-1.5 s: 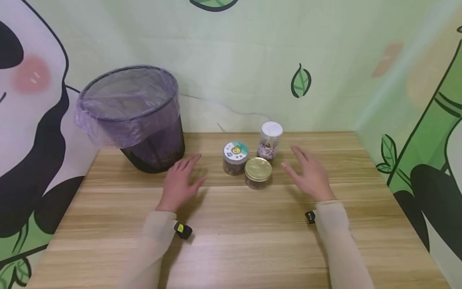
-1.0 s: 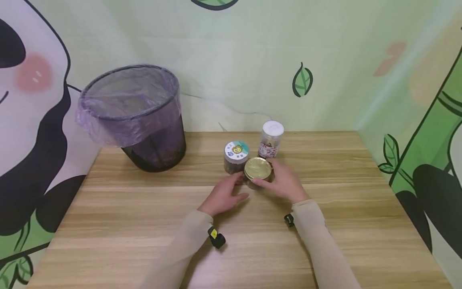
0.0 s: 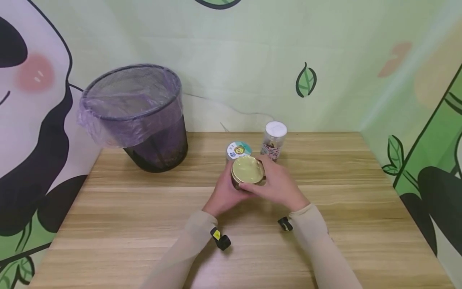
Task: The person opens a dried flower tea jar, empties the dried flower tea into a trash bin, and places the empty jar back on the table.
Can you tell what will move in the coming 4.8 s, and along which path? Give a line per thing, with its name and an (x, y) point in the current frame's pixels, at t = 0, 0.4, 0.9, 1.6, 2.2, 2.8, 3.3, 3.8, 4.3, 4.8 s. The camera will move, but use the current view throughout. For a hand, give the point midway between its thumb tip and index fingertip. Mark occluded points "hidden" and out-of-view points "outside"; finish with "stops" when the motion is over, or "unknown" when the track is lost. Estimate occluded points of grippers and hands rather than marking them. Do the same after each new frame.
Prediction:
clear plastic jar: (247, 179) (242, 180) (238, 182) stops
gold metal lid: (247, 170) (244, 172) (240, 174) stops
left hand: (246, 172) (245, 173) (244, 175) (243, 183) (240, 180) (238, 178) (239, 180) stops
right hand: (244, 170) (236, 170) (232, 173) (230, 179) (232, 174) (230, 172) (226, 173) (239, 171) (227, 173) (230, 173)

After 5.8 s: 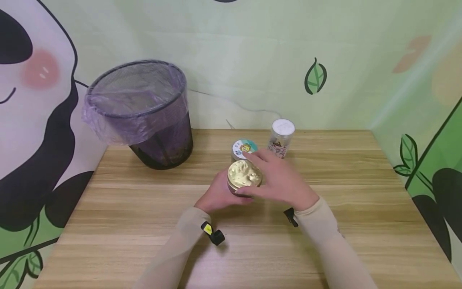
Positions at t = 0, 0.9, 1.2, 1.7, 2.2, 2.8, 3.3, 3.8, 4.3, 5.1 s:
gold metal lid: (245, 175) (246, 177) (247, 178) (249, 178) (254, 172) (268, 164) (276, 159) (286, 160) (285, 169) (282, 178)
right hand: (238, 171) (236, 174) (233, 175) (237, 176) (241, 171) (255, 163) (267, 158) (276, 159) (279, 168) (277, 175)

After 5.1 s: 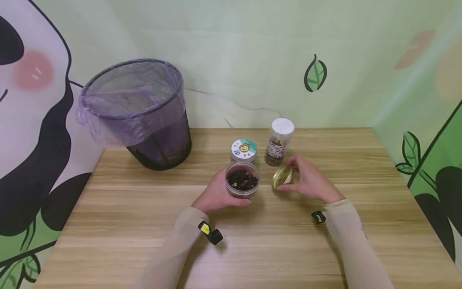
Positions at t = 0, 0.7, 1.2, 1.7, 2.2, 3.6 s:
clear plastic jar: (242, 180) (242, 179) (242, 180) (242, 180) (240, 181) (122, 94)
dark dried flower tea: (242, 180) (242, 179) (242, 180) (242, 180) (240, 181) (123, 94)
left hand: (246, 182) (246, 181) (246, 182) (246, 182) (245, 181) (137, 94)
right hand: (277, 174) (275, 177) (274, 180) (273, 182) (272, 182) (157, 111)

